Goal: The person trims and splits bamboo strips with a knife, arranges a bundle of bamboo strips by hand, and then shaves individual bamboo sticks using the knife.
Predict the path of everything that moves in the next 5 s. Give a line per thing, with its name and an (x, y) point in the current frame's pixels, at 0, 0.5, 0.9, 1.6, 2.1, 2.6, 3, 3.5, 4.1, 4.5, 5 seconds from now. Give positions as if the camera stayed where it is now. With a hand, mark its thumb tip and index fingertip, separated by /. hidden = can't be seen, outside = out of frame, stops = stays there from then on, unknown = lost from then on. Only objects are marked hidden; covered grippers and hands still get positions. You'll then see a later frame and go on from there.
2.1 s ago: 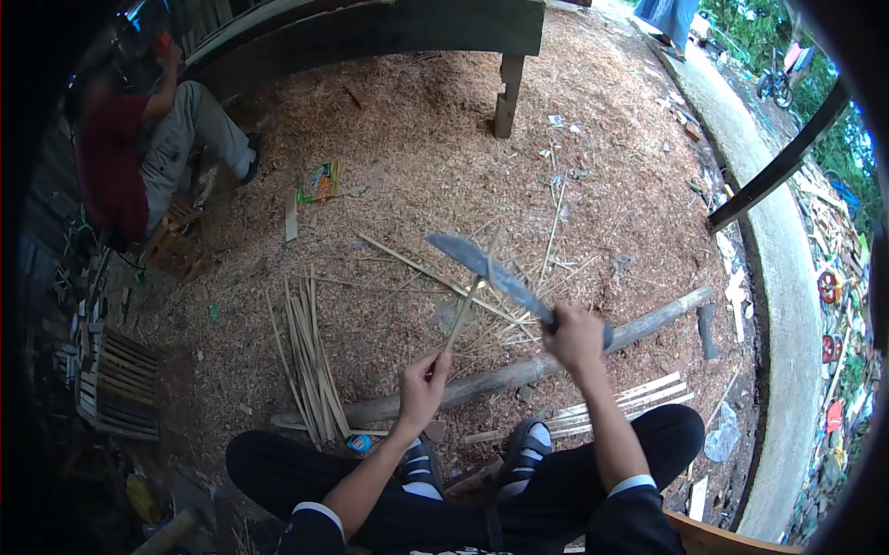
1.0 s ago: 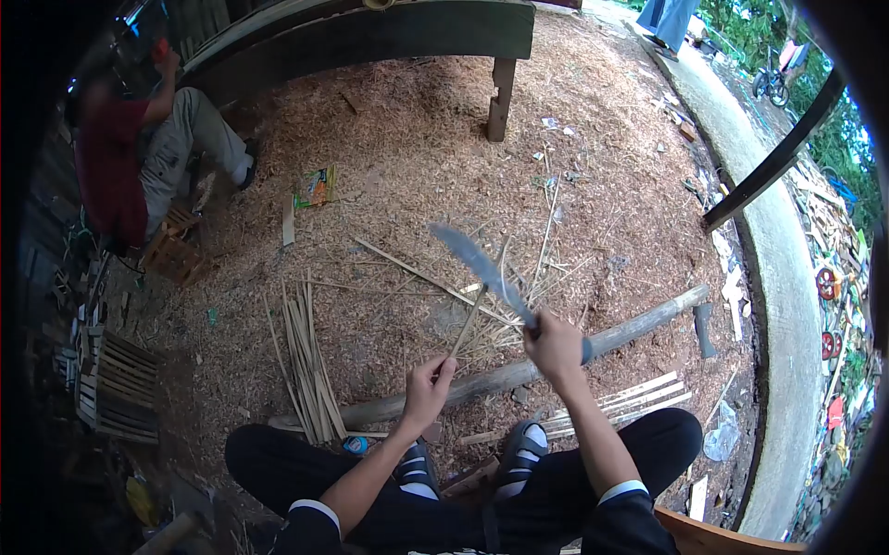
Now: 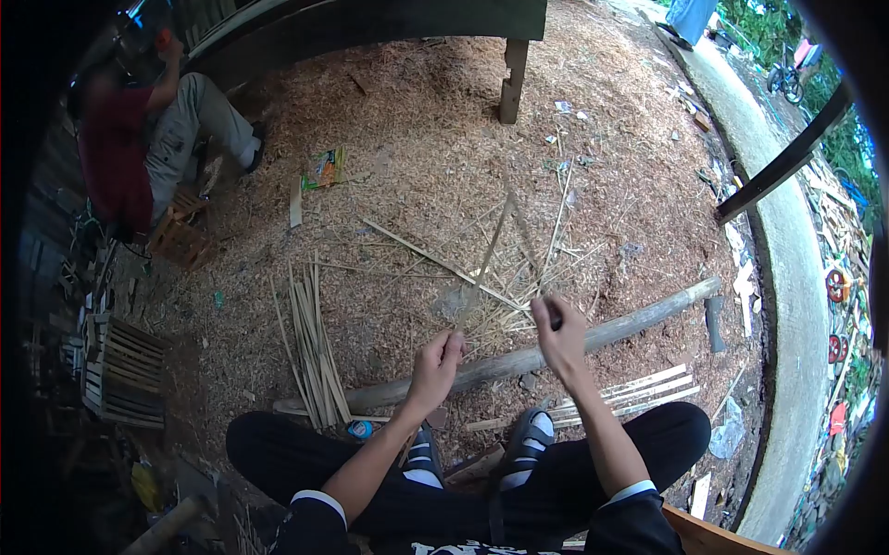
large knife with black handle: (531, 257) (443, 323) (460, 323) (573, 247) (434, 349) (564, 223) (554, 222) (449, 304) (445, 328) (458, 329) (589, 259)
thin bamboo strip: (474, 294) (485, 317) (489, 310) (429, 278) (451, 296) (467, 300) (467, 306) (484, 310) (476, 316) (485, 315) (432, 284)
left hand: (459, 333)/(465, 346) (466, 346)/(464, 350) (468, 339)/(471, 339) (417, 326)/(432, 329) (439, 336)/(445, 333) (445, 339)/(456, 351) (451, 334)/(458, 341) (466, 337)/(470, 343) (458, 343)/(461, 339) (467, 341)/(467, 340) (420, 322)/(431, 334)
right hand: (535, 296)/(544, 315) (472, 349)/(501, 349) (487, 339)/(519, 334) (574, 272)/(576, 297) (469, 371)/(504, 358) (574, 275)/(588, 300) (566, 282)/(566, 298) (481, 338)/(508, 340) (473, 346)/(505, 340) (487, 345)/(519, 335) (593, 276)/(585, 305)

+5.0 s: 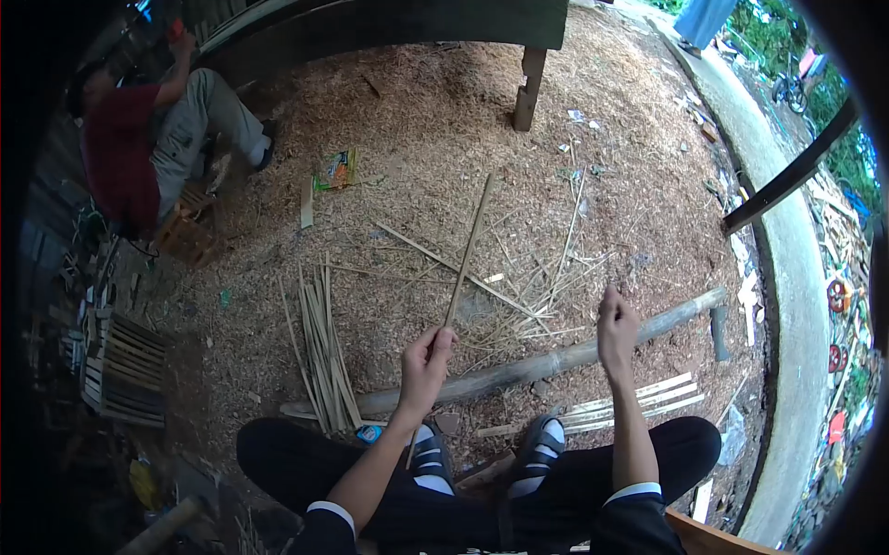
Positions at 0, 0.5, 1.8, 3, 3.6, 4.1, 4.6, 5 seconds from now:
large knife with black handle: (608, 269) (465, 343) (489, 298) (469, 320) (546, 253) (471, 323) (526, 257) (463, 327)
thin bamboo strip: (457, 291) (490, 303) (500, 312) (497, 316) (463, 321) (491, 315) (475, 328) (487, 316)
left hand: (445, 330)/(454, 341) (471, 342)/(476, 351) (486, 342)/(486, 355) (482, 337)/(485, 354) (458, 323)/(462, 344) (477, 332)/(480, 349) (467, 336)/(471, 358) (476, 337)/(480, 359)
right hand: (612, 286)/(602, 314) (500, 366)/(529, 362) (513, 329)/(535, 334) (498, 341)/(520, 346) (560, 287)/(568, 305) (496, 340)/(524, 338) (547, 299)/(552, 312) (495, 348)/(518, 346)

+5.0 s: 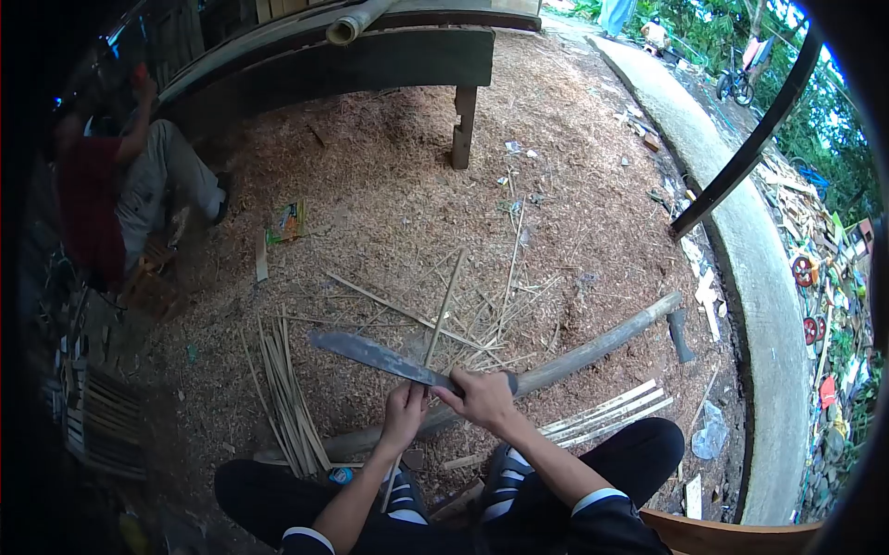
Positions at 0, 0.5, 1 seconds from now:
large knife with black handle: (406, 368) (466, 290) (416, 361)
thin bamboo strip: (428, 355) (411, 360) (443, 343)
right hand: (437, 384)/(460, 380) (497, 324)/(503, 344) (446, 374)/(478, 364)

